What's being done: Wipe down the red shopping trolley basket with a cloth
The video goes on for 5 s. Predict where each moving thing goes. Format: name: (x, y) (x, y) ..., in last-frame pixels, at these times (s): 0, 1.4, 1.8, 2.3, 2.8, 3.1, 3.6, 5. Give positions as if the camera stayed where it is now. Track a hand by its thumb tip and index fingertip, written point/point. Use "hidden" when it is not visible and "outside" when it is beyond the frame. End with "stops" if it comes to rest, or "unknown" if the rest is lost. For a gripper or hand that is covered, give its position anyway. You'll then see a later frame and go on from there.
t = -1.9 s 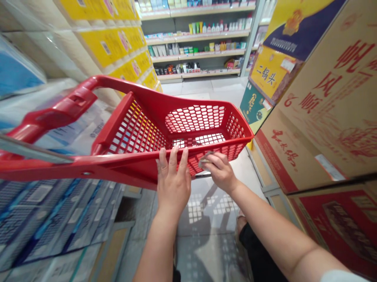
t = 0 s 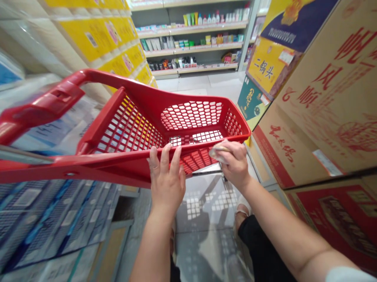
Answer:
red shopping trolley: (161, 130) (171, 129) (172, 125) (170, 124) (167, 126) (167, 125) (167, 122) (173, 123)
small whitish cloth: (217, 153) (209, 156) (206, 157) (198, 162) (195, 163) (195, 164) (198, 168) (205, 165)
left hand: (182, 168)/(180, 148) (192, 168)/(189, 148) (193, 168)/(193, 147) (185, 166)/(180, 145) (178, 167)/(180, 146) (182, 167)/(181, 145) (183, 169)/(188, 148) (188, 169)/(193, 147)
right hand: (221, 155)/(213, 153) (213, 159)/(205, 152) (210, 161)/(204, 152) (200, 169)/(192, 166) (194, 177)/(187, 167) (205, 174)/(194, 168) (200, 177)/(195, 174) (210, 174)/(204, 172)

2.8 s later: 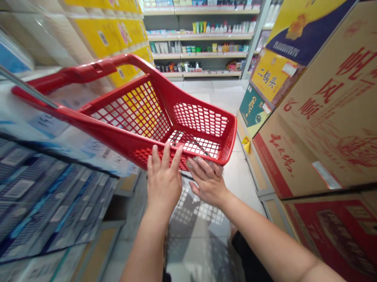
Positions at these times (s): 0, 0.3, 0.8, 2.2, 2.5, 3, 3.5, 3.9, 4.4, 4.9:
red shopping trolley: (170, 125) (170, 124) (170, 122) (176, 123) (176, 124) (179, 120) stops
small whitish cloth: (194, 165) (195, 166) (197, 170) (205, 168) (208, 168) (208, 163) (209, 162) stops
left hand: (178, 168)/(181, 147) (181, 168)/(182, 145) (182, 170)/(189, 149) (187, 170)/(194, 148) (190, 168)/(193, 146) (191, 166)/(197, 145) (195, 170)/(205, 148) stops
right hand: (193, 179)/(187, 169) (204, 177)/(194, 170) (199, 180)/(194, 176) (209, 178)/(203, 174) (211, 177)/(205, 173) (214, 176)/(206, 168) (216, 172)/(209, 165) (213, 172)/(207, 167) (218, 171)/(212, 165) (215, 170)/(210, 165)

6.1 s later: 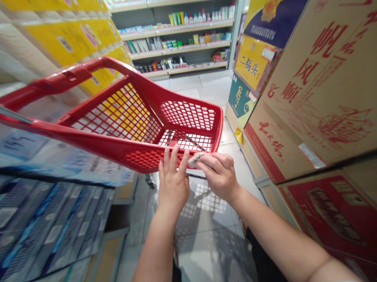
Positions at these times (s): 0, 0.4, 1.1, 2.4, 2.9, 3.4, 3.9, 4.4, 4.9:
right hand: (201, 170)/(194, 165) (202, 169)/(195, 165) (205, 167)/(196, 162) (202, 173)/(195, 168) (201, 175)/(193, 168) (200, 175)/(192, 169) (200, 174)/(193, 170) stops

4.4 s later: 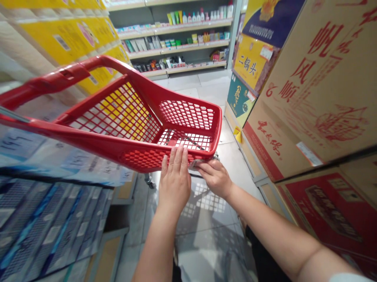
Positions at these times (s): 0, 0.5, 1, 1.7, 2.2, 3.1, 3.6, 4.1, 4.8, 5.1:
red shopping trolley: (158, 124) (158, 123) (158, 125) (155, 126) (168, 124) (177, 120) (179, 119) (181, 118) (181, 120) (179, 122)
small whitish cloth: (195, 164) (195, 164) (194, 165) (200, 160) (206, 164) (184, 175) (184, 171) (184, 172) (188, 175) hidden
right hand: (200, 172)/(194, 170) (199, 173)/(194, 171) (200, 176)/(193, 173) (206, 165)/(198, 161) (210, 168)/(204, 165) (192, 185)/(184, 184) (194, 180)/(185, 179) (192, 180)/(185, 177) (192, 180)/(186, 178) (189, 181)/(186, 179)

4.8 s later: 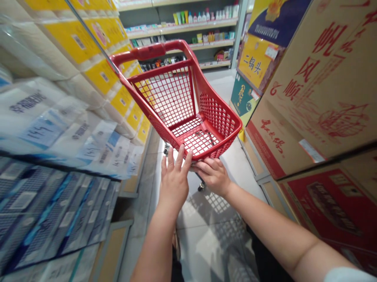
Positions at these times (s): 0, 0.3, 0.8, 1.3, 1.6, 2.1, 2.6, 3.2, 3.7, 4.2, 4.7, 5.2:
small whitish cloth: (194, 167) hidden hidden hidden hidden hidden hidden (196, 162) (199, 157) (209, 149) (197, 156) (198, 156)
left hand: (182, 172)/(192, 151) (181, 174)/(191, 153) (182, 176)/(191, 153) (184, 172)/(192, 152) (185, 172)/(192, 151) (185, 173)/(194, 153) (183, 177)/(193, 155) (181, 176)/(191, 155) (185, 176)/(190, 154) (188, 173)/(190, 153) (191, 173)/(192, 152) (192, 174)/(193, 151)
right hand: (197, 172)/(192, 169) (194, 173)/(191, 171) (194, 174)/(189, 170) (197, 174)/(194, 172) (197, 172)/(193, 171) (196, 175)/(192, 172) (194, 173)/(191, 171) (206, 163)/(196, 158) (206, 158)/(196, 151) (216, 150)/(207, 144) (207, 158)/(198, 149) (205, 158)/(196, 149)

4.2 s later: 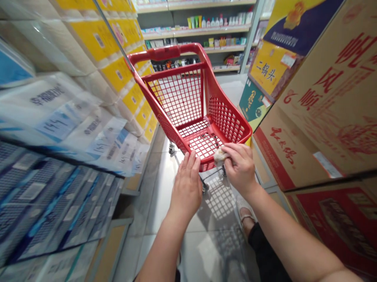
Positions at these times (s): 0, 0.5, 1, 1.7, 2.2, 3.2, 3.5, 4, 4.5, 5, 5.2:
small whitish cloth: (221, 155) (208, 161) (209, 161) (208, 162) (207, 166) (205, 168) (204, 169) hidden hidden hidden hidden
right hand: (228, 157)/(219, 150) (218, 164)/(210, 154) (216, 163)/(208, 154) (218, 165)/(208, 157) (214, 170)/(204, 168) (208, 175)/(200, 172) (206, 175)/(198, 173) stops

